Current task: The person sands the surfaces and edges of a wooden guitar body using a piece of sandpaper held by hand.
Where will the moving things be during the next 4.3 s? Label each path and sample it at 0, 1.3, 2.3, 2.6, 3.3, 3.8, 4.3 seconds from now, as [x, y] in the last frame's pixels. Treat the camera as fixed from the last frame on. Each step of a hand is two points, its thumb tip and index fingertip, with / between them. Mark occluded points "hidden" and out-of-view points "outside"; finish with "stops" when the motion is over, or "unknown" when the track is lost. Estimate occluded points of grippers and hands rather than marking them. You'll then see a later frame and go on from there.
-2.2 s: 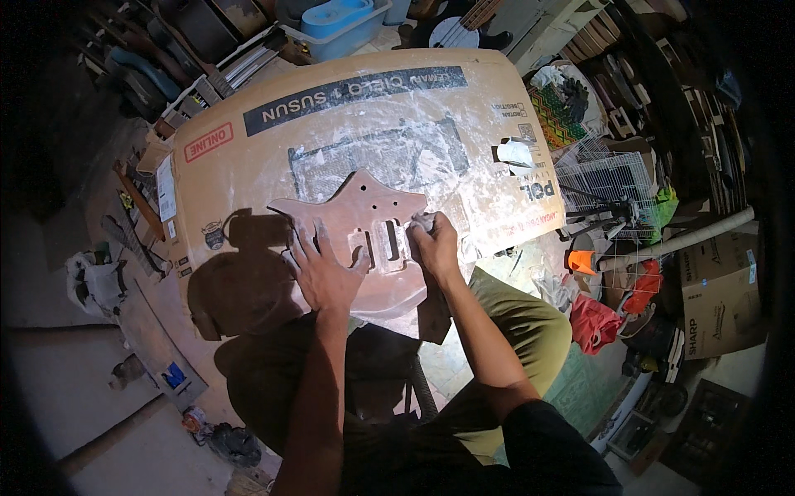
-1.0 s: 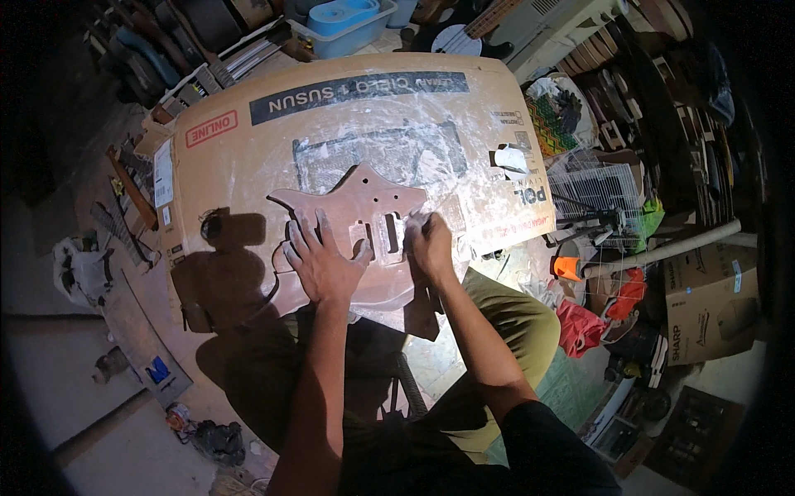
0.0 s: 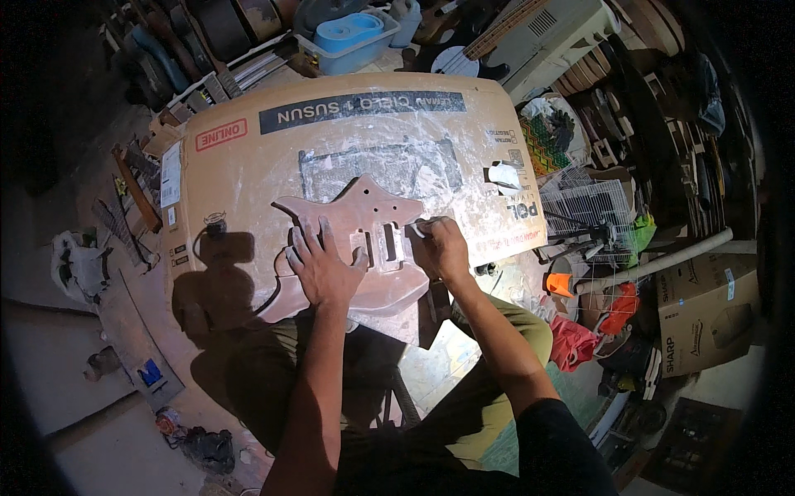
right hand: [421, 238]/[425, 230] [415, 240]/[412, 232] [422, 247]/[414, 237] [421, 239]/[416, 230] [417, 250]/[409, 241] [422, 242]/[414, 232] [417, 241]/[411, 231]

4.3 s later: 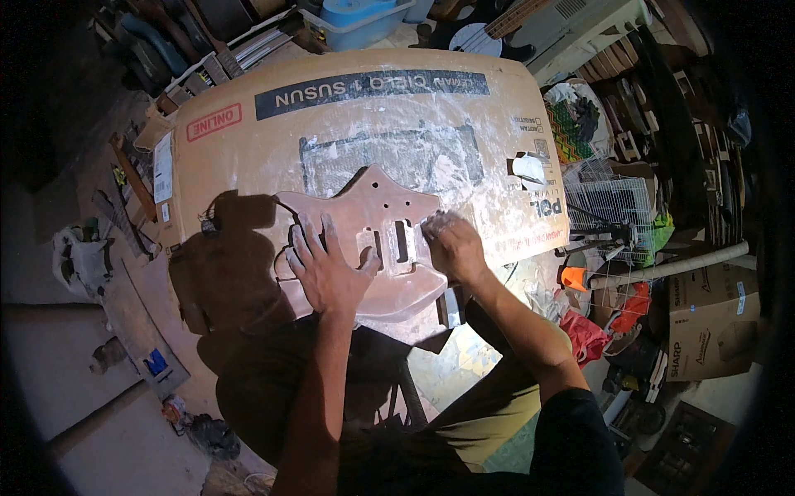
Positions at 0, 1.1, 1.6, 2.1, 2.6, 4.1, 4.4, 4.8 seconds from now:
piece of sandpaper: [434, 221] [440, 210] [435, 218] [430, 224] [435, 215] [432, 215] [462, 200] [429, 219]
right hand: [432, 236]/[426, 226] [444, 232]/[437, 213] [430, 237]/[427, 223] [433, 235]/[428, 224] [432, 234]/[427, 223] [431, 237]/[425, 227] [455, 218]/[452, 202] [430, 238]/[425, 225]

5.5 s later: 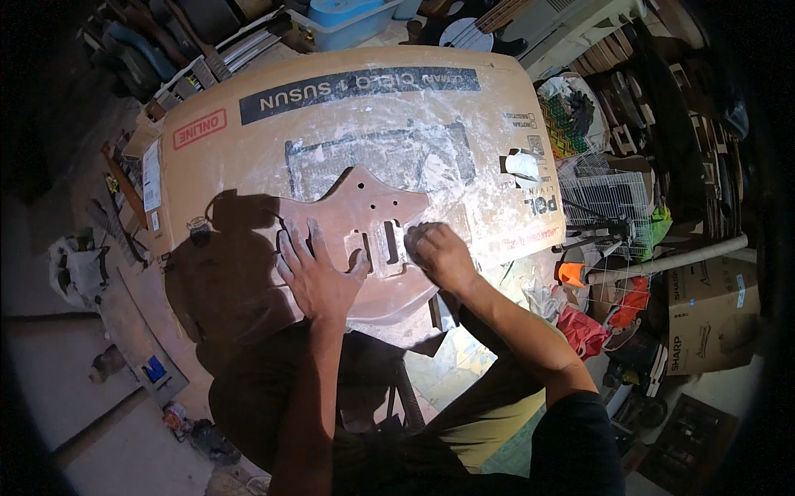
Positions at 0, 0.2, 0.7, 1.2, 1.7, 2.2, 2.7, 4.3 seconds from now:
wooden guitar body: [356, 248] [356, 248] [356, 248] [356, 248] [356, 248] [325, 247] [319, 272] [321, 273]
piece of sandpaper: [412, 232] [416, 226] [470, 189] [509, 236] [508, 237] [503, 231] [479, 238] [391, 256]
left hand: [358, 261]/[310, 224] [358, 259]/[311, 224] [356, 248]/[311, 218] [413, 268]/[391, 225] [416, 254]/[401, 209] [365, 298]/[367, 253] [355, 327]/[345, 282] [347, 279]/[307, 235]
right hand: [418, 253]/[411, 240] [419, 244]/[412, 233] [472, 206]/[467, 193] [507, 239]/[507, 228] [509, 242]/[507, 227] [503, 239]/[504, 222] [476, 244]/[476, 231] [385, 258]/[397, 258]

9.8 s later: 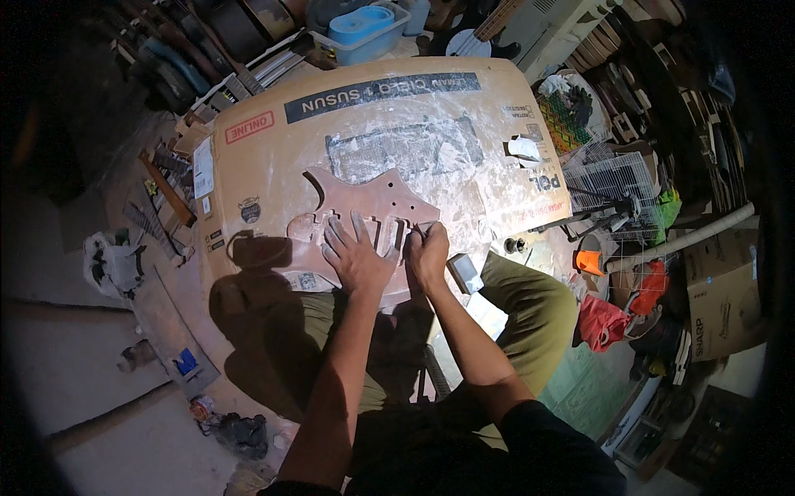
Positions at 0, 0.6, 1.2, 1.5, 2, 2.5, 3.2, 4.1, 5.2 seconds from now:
piece of sandpaper: [424, 228] [423, 229] [423, 231] [470, 230] [408, 299] [399, 306] [386, 314] [411, 289] [414, 291]
grey sanding block: [466, 274] [466, 274] [466, 274] [466, 274] [466, 274] [466, 274] [454, 260] hidden [458, 329]
right hand: [417, 234]/[423, 235] [418, 231]/[425, 234] [417, 233]/[424, 236] [461, 237]/[463, 230] [420, 303]/[426, 290] [410, 306]/[414, 285] [426, 266]/[444, 246] [413, 320]/[405, 263] [439, 276]/[411, 268]

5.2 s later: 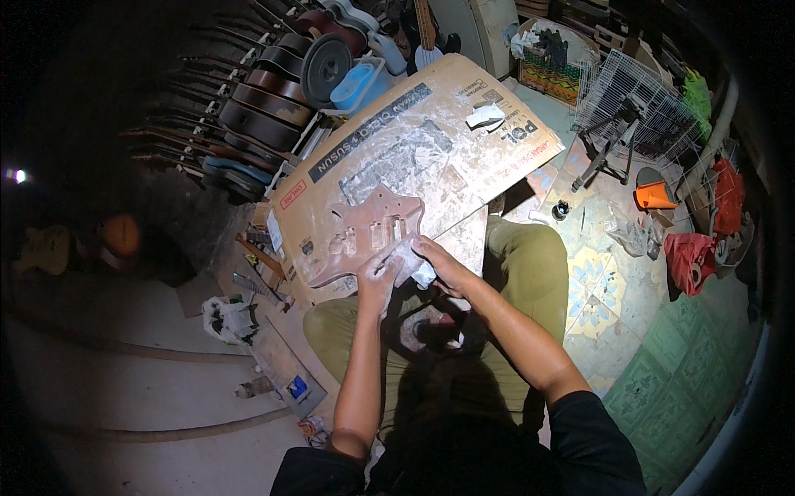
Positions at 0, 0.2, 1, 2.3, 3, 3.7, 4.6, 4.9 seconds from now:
wooden guitar body: [373, 237] [373, 237] [373, 237] [373, 237] [373, 237] [373, 237] [369, 235] [362, 202]
piece of sandpaper: [404, 260] [404, 260] [403, 258] [404, 253] [398, 271] [413, 257] [472, 186] [476, 184]
grey sanding block: [424, 275] [426, 274] [426, 267] [416, 262] [405, 269] [405, 254] [466, 197] [473, 199]
left hand: [401, 259]/[397, 245] [400, 258]/[397, 244] [395, 256]/[397, 239] [398, 263]/[393, 257] [392, 277]/[394, 264] [390, 277]/[390, 275] [313, 285]/[297, 276] [300, 222]/[280, 222]
right hand: [414, 241]/[401, 244] [417, 239]/[404, 244] [418, 237]/[407, 242] [409, 256]/[407, 241] [401, 287]/[401, 255] [401, 273]/[403, 249] [473, 180]/[471, 174] [479, 182]/[477, 174]

